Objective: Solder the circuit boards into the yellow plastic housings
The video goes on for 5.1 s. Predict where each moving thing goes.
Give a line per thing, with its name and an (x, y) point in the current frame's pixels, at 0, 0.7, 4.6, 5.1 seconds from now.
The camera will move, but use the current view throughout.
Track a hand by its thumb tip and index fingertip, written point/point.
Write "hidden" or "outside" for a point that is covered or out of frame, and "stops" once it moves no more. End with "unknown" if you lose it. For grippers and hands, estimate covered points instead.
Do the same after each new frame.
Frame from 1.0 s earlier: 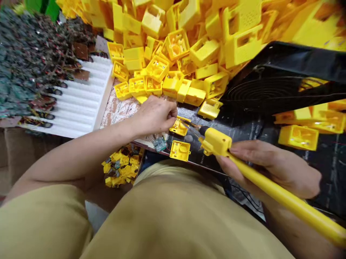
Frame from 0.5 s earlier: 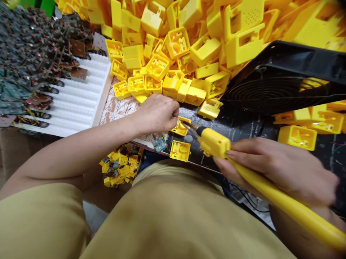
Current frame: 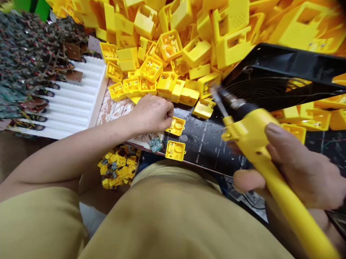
yellow soldering gun: (253, 134) (214, 106) (266, 162) (215, 126)
yellow plastic housing: (175, 150) (174, 139) (169, 144) (173, 144)
yellow plastic housing: (204, 109) (191, 124) (188, 140) (188, 140)
wired circuit board assembly: (155, 144) (125, 122) hidden hidden
left hand: (167, 118)/(167, 119) (168, 152)/(179, 150) (183, 128)/(175, 132) (175, 138)/(175, 138)
right hand: (228, 159)/(260, 124) (194, 132)/(191, 125) (246, 182)/(313, 159) (193, 154)/(196, 145)

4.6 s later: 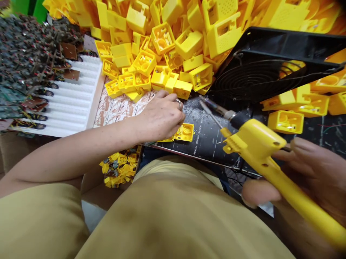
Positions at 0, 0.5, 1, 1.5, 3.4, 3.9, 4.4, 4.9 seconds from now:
yellow soldering gun: (256, 144) (209, 116) (258, 132) (225, 159) (254, 150) (215, 155) (233, 152) (233, 152)
left hand: (179, 121)/(171, 126) (171, 131)/(171, 131) (174, 126)/(171, 130) stops
right hand: (240, 167)/(297, 132) (189, 145)/(191, 136) (226, 166)/(222, 150) (228, 174)/(231, 167) (248, 172)/(287, 148) (222, 172)/(222, 160) (236, 169)/(246, 149) (234, 167)/(247, 148)

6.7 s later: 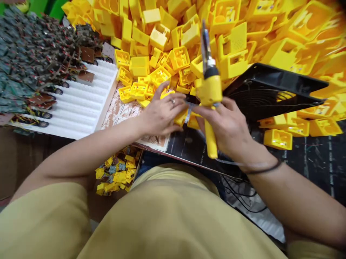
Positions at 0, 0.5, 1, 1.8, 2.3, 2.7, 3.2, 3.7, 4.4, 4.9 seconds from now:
yellow soldering gun: (210, 91) (233, 133) (237, 124) (192, 124) (210, 125) (222, 124) (195, 115) (206, 122) (213, 124) (213, 138)
yellow plastic housing: (181, 117) (175, 136) (180, 138) (177, 138) (192, 144) stops
yellow plastic housing: (194, 121) (203, 147) (199, 142) (198, 143) (196, 143) (198, 142) hidden hidden (206, 148) (213, 143)
yellow plastic housing: hidden hidden hidden (157, 129) (165, 134) stops
wired circuit board assembly: hidden hidden hidden hidden hidden (34, 14) (132, 110) (129, 110) (148, 121) (157, 130)
left hand: (184, 127)/(189, 108) (170, 147)/(177, 127) (173, 120)/(168, 96) (163, 136)/(160, 121) (136, 113)/(148, 103) (39, 19)/(39, 12) (141, 101)/(145, 98) (148, 125)/(150, 116) (158, 123)/(158, 125) (165, 131)/(164, 133)
right hand: (197, 116)/(189, 111) (204, 160)/(209, 145) (199, 152)/(208, 137) (178, 149)/(180, 136) (187, 147)/(187, 133) (197, 137)/(195, 126) (169, 144)/(173, 126) (183, 151)/(186, 136) (190, 153)/(192, 137) unknown

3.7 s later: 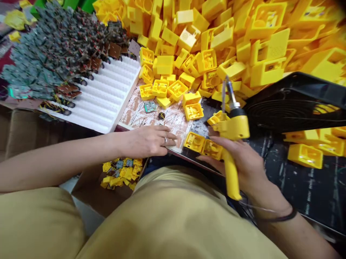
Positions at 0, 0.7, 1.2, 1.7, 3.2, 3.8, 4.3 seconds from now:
yellow soldering gun: (234, 128) (241, 131) (241, 146) (241, 164) hidden (247, 162) (230, 160)
yellow plastic housing: hidden (228, 155) (237, 151) stops
wired circuit board assembly: (151, 107) (167, 121) (175, 130) hidden hidden hidden hidden
left hand: (168, 125)/(169, 116) (178, 124)/(177, 126) (184, 133)/(181, 135) stops
right hand: (203, 155)/(209, 141) (209, 158)/(215, 142) unknown

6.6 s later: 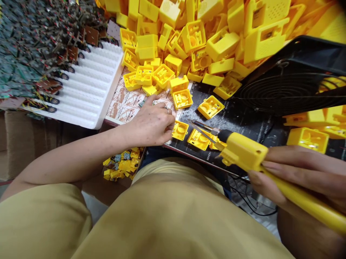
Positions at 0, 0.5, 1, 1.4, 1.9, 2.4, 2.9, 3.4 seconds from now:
yellow soldering gun: (244, 153) (259, 125) (224, 122) (216, 119) (219, 118) (225, 119) (261, 130) (248, 155)
yellow plastic housing: (199, 139) (199, 139) (196, 137) (190, 136) (191, 135) (191, 133) (188, 127) (190, 126)
yellow plastic housing: (180, 130) (179, 130) (172, 136) stops
left hand: (168, 129)/(164, 132) (169, 130)/(169, 126) (154, 114)/(158, 108) (152, 105)/(152, 105) (145, 116)/(142, 116) (149, 119)/(155, 119) (178, 120)/(179, 122) (176, 122)/(175, 125)
right hand: (237, 170)/(243, 168) (225, 147)/(225, 141) (196, 145)/(191, 137) (192, 148)/(192, 134) (195, 144)/(194, 129) (197, 143)/(199, 129) (223, 152)/(225, 145) (253, 168)/(275, 147)

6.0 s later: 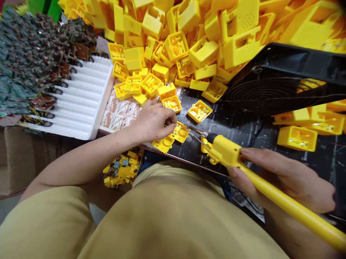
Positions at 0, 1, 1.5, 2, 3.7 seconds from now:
yellow soldering gun: hidden (228, 148) (284, 141) (237, 129) (197, 128)
yellow plastic housing: (208, 145) (208, 145) (208, 145) (212, 145) (191, 145)
yellow plastic housing: (164, 142) (164, 142) (165, 151) hidden hidden
yellow plastic housing: (172, 104) (172, 104) (172, 104) (172, 104) (179, 137)
left hand: (171, 123)/(171, 126) (173, 125)/(170, 128) (177, 158)/(190, 142) (148, 137)/(148, 134) (103, 48)/(87, 38)

